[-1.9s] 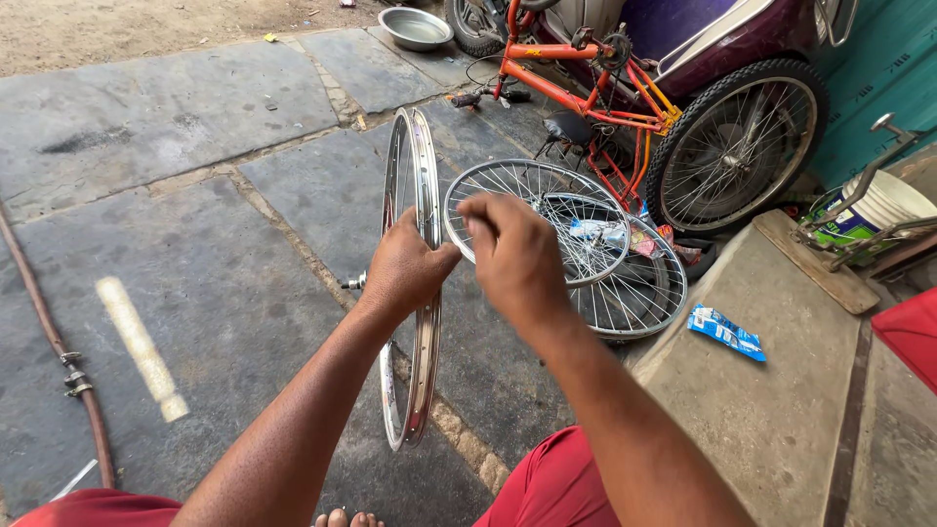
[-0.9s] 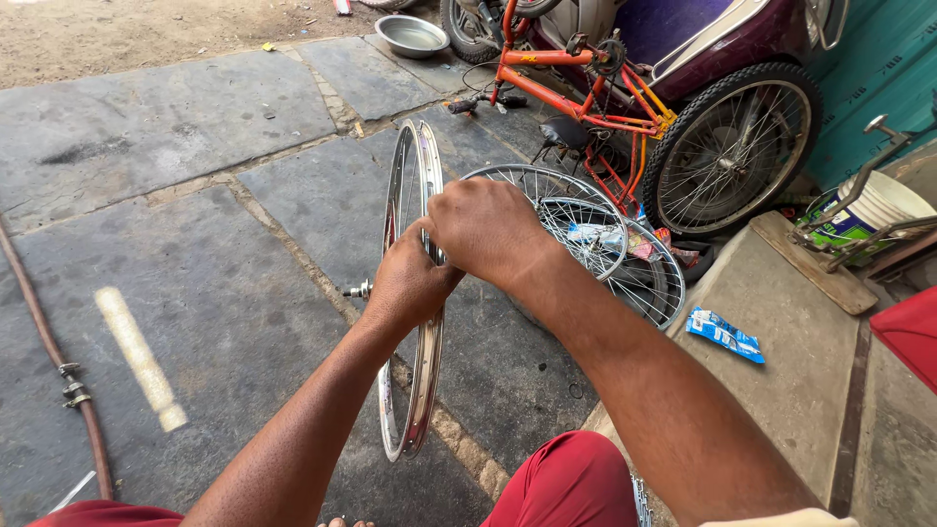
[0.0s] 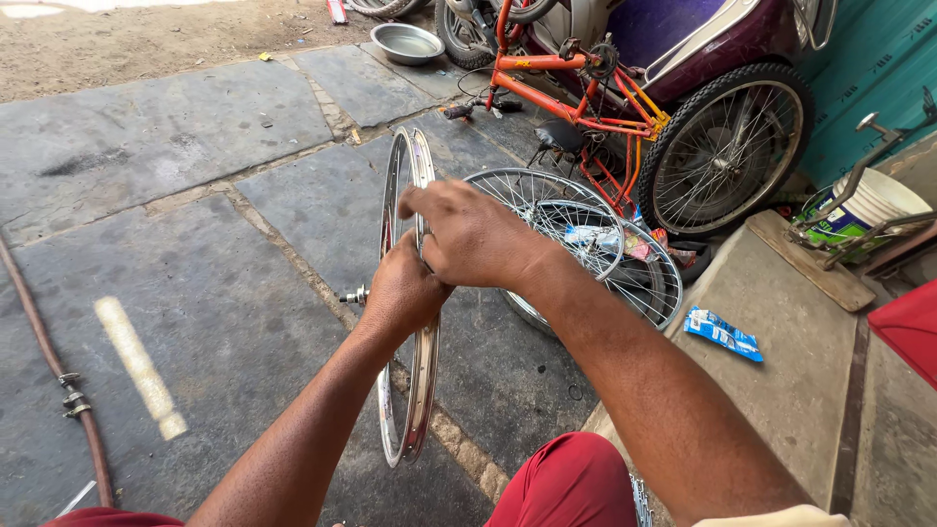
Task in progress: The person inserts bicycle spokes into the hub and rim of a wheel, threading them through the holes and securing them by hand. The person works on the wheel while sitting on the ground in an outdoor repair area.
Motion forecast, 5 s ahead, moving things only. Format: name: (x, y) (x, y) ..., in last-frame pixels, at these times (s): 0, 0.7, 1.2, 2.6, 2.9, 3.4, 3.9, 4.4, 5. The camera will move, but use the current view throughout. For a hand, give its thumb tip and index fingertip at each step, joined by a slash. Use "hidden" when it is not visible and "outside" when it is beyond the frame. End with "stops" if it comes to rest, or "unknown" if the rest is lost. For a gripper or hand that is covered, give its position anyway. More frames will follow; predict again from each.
partly laced chrome bicycle wheel: (408, 296) (414, 298) (424, 275) (400, 295) (402, 300) (404, 300) (420, 286) (417, 293) (428, 292)
left hand: (464, 264)/(429, 245) (462, 272)/(432, 246) (450, 276)/(437, 265) (419, 267)/(414, 244) (417, 261)/(412, 243) (423, 250)/(411, 237) (455, 316)/(443, 297) (443, 241)/(430, 250) (454, 260)/(436, 261)
right hand: (421, 233)/(394, 205) (430, 235)/(413, 218) (488, 232)/(488, 234) (409, 363)/(397, 373) (416, 358)/(405, 366) (421, 358)/(404, 371) (449, 306)/(430, 321) (694, 523)/(695, 515) (674, 520)/(687, 520)

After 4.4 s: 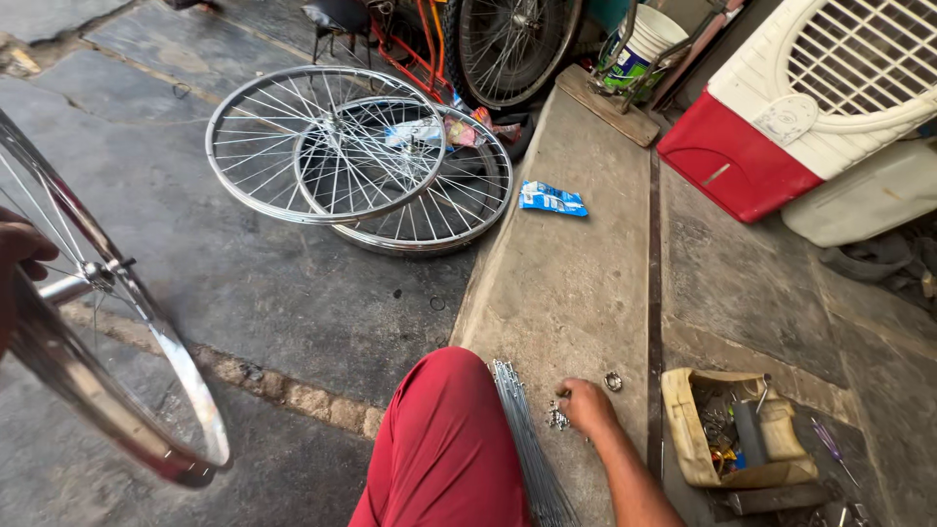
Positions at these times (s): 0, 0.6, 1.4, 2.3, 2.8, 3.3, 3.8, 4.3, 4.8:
partly laced chrome bicycle wheel: (80, 293) (57, 295) outside outside outside (1, 365) (76, 362) (62, 329) outside
left hand: (85, 194)/(76, 215) (80, 225)/(54, 237) (58, 260)/(8, 250) (73, 276)/(27, 278) (92, 286)/(35, 286) (104, 286)/(52, 282) (147, 361)/(129, 354) (75, 312)/(57, 311) outside
right hand: (555, 391)/(555, 383) (539, 395)/(549, 390) outside outside outside outside (156, 337)/(182, 321) (134, 351)/(150, 334) (109, 449)/(102, 480)

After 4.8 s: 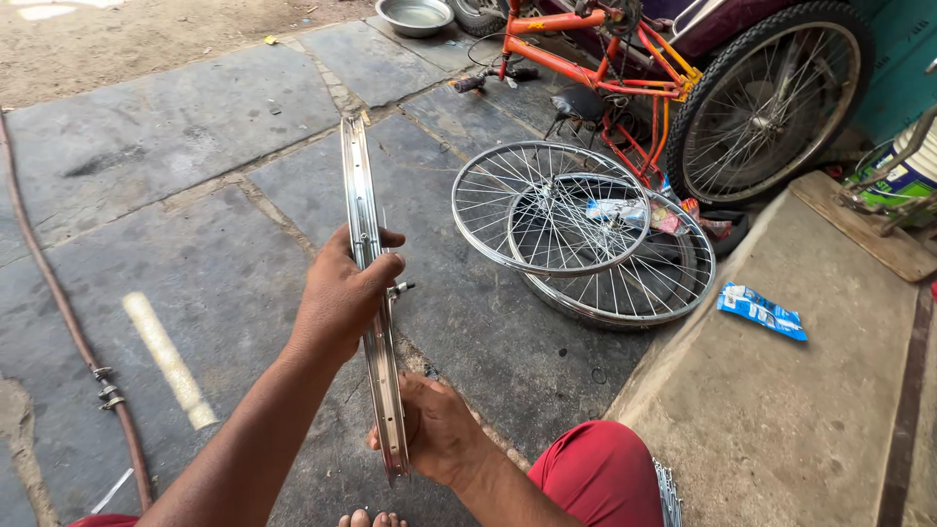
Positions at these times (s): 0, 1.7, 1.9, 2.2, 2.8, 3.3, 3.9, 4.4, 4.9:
partly laced chrome bicycle wheel: (375, 296) (442, 302) (434, 295) (396, 289) (391, 314) (359, 317) (376, 320) (371, 326) (369, 327)
left hand: (393, 261)/(392, 244) (466, 289)/(453, 272) (430, 275)/(418, 259) (423, 254)/(410, 244) (438, 285)/(423, 257) (410, 286)/(383, 263) (422, 297)/(400, 259) (423, 306)/(395, 262) (421, 309)/(393, 270)
right hand: (399, 374)/(385, 392) outside outside (696, 509)/(703, 512) (475, 277)/(475, 267) (372, 246)/(378, 242) (381, 249)/(397, 239) (377, 255)/(405, 253) (367, 250)/(356, 221)

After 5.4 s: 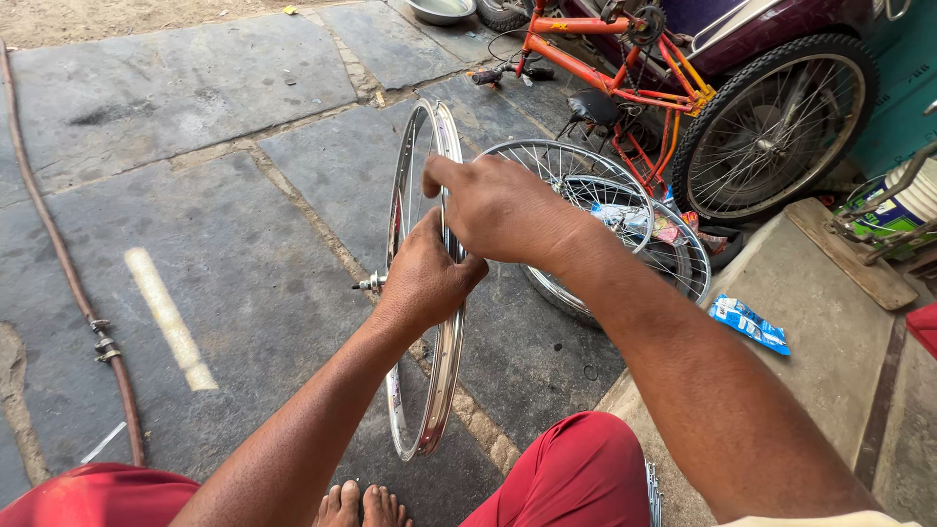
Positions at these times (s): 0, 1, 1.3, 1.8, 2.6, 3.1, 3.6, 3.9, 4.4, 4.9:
partly laced chrome bicycle wheel: (425, 280) (429, 280) (437, 285) (447, 273) (430, 250) (416, 263) (417, 267) (437, 250) (443, 216) (479, 259)
left hand: (485, 260)/(455, 221) (485, 267)/(454, 233) (494, 267)/(463, 238) (469, 289)/(458, 268) (447, 238)/(445, 214) (435, 250)/(429, 221) (435, 229)/(422, 206) (458, 312)/(422, 242) (462, 265)/(451, 238) (497, 215)/(490, 199)
right hand: (454, 200)/(432, 180) (451, 200)/(446, 187) (457, 207)/(451, 190) (428, 291)/(453, 276) (446, 327)/(432, 341) (432, 340)/(415, 345) (434, 336)/(420, 347) (448, 296)/(433, 310) (603, 341)/(603, 344) (704, 500)/(707, 495)

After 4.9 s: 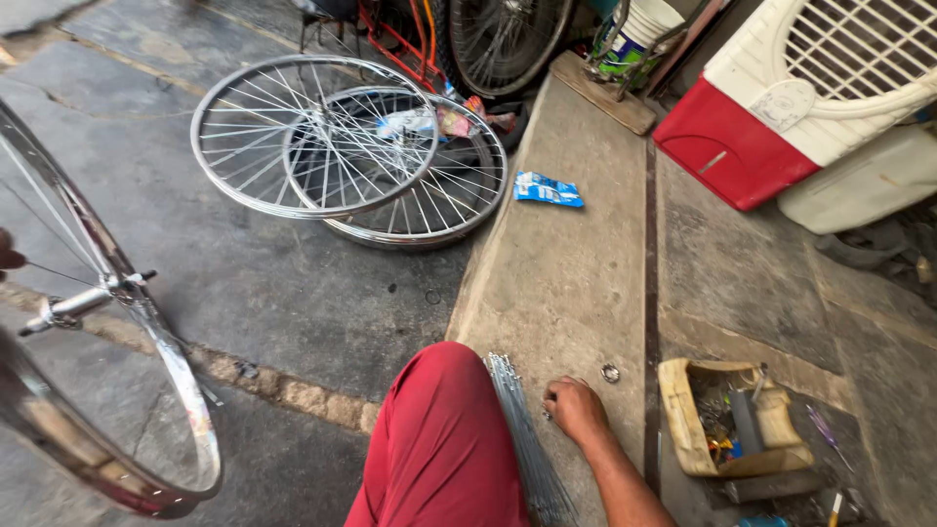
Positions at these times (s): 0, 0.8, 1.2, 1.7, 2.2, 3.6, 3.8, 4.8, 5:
partly laced chrome bicycle wheel: (85, 305) (28, 349) outside outside outside outside outside outside outside
left hand: (66, 224)/(50, 199) (61, 279)/(19, 238) (15, 303)/outside (41, 279)/outside (30, 274)/outside (22, 336)/outside (7, 372)/outside outside outside
right hand: (539, 396)/(541, 390) outside outside outside outside outside (84, 345)/(117, 292) (74, 401)/(66, 425) (58, 414)/(56, 429)

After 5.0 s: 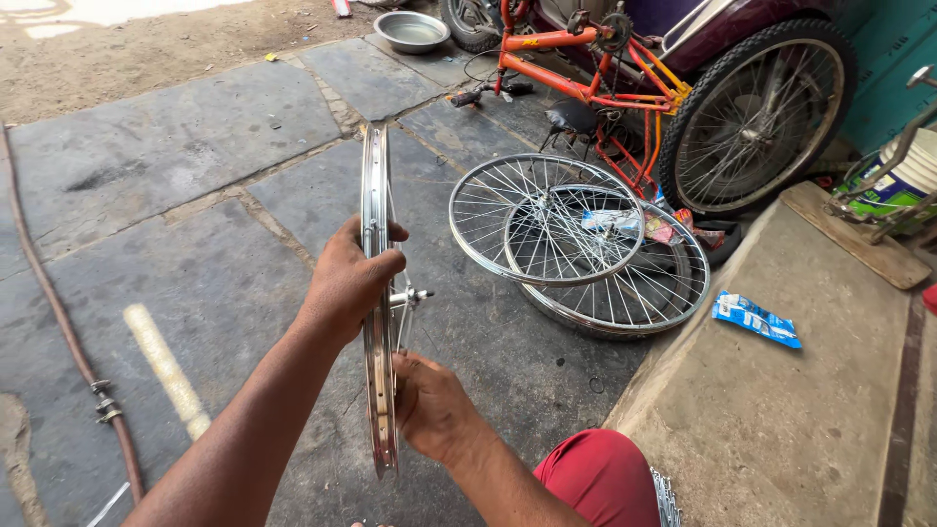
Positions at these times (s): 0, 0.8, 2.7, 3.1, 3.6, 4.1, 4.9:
partly laced chrome bicycle wheel: (381, 299) (365, 296) (372, 296) (388, 316) (365, 311) (359, 296) (362, 303)
left hand: (395, 263)/(398, 232) (358, 244)/(344, 221) (419, 275)/(406, 260) (449, 281)/(422, 261) (421, 279)/(398, 254) (417, 274)/(391, 253) (430, 290)/(406, 274)
right hand: (393, 353)/(383, 363) (375, 337)/(371, 349) unknown

